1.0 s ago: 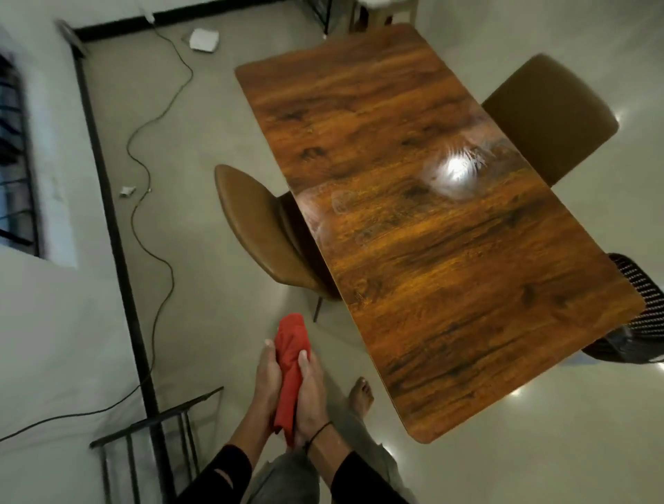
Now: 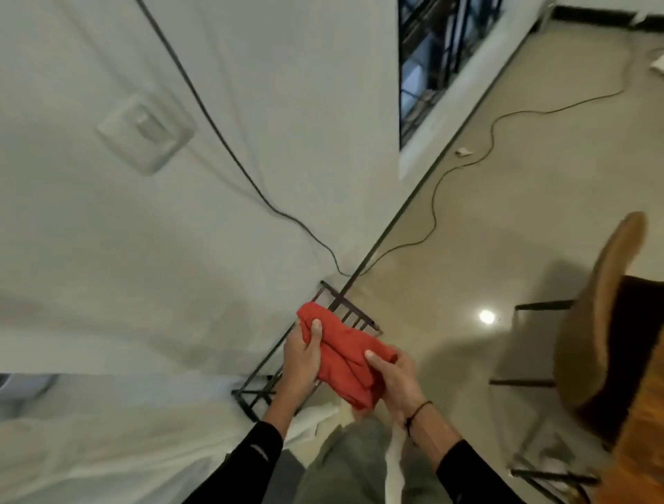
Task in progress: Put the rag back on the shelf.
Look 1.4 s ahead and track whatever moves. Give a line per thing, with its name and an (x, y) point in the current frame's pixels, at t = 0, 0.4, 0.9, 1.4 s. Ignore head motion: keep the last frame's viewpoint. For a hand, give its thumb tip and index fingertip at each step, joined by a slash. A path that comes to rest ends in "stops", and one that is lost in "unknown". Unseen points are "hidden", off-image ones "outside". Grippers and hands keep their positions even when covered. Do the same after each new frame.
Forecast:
red rag: (344, 355) (300, 374) (306, 351) (306, 349)
left hand: (319, 317)/(325, 326) (285, 359)/(285, 352) (294, 342)/(294, 343) (292, 346)/(289, 340)
right hand: (362, 358)/(364, 351) (325, 382)/(323, 376) (325, 355)/(327, 354) (332, 359)/(334, 348)

